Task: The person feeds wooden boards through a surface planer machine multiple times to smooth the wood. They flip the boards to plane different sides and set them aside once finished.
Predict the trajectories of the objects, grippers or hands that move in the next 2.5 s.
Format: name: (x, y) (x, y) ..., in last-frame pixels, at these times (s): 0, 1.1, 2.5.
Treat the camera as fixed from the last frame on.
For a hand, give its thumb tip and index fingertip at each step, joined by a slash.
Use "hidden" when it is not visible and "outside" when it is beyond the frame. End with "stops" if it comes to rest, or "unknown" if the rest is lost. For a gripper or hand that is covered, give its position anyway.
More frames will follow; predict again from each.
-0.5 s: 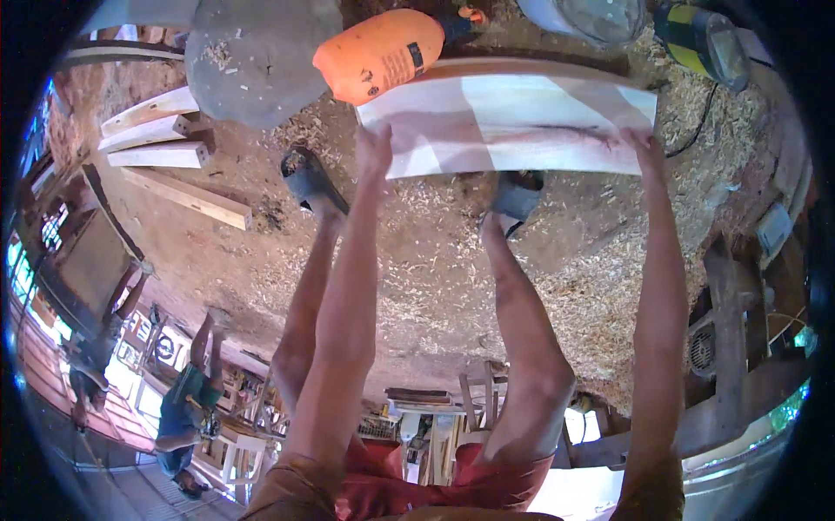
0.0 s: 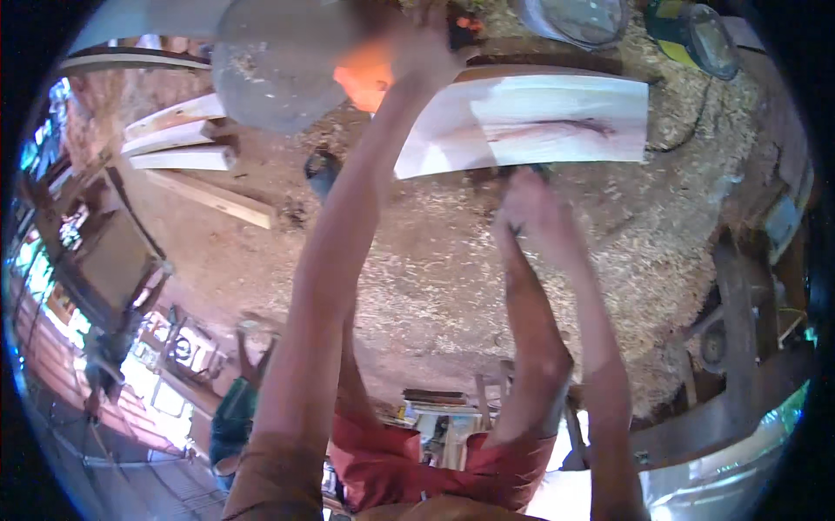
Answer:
orange pump spray bottle: (390, 64) (268, 3) (241, 11)
left hand: (475, 59)/(437, 11) (258, 1)/(226, 0) (416, 106)/(408, 80)
right hand: (521, 203)/(528, 190) (387, 265)/(401, 261) (460, 137)/(460, 135)

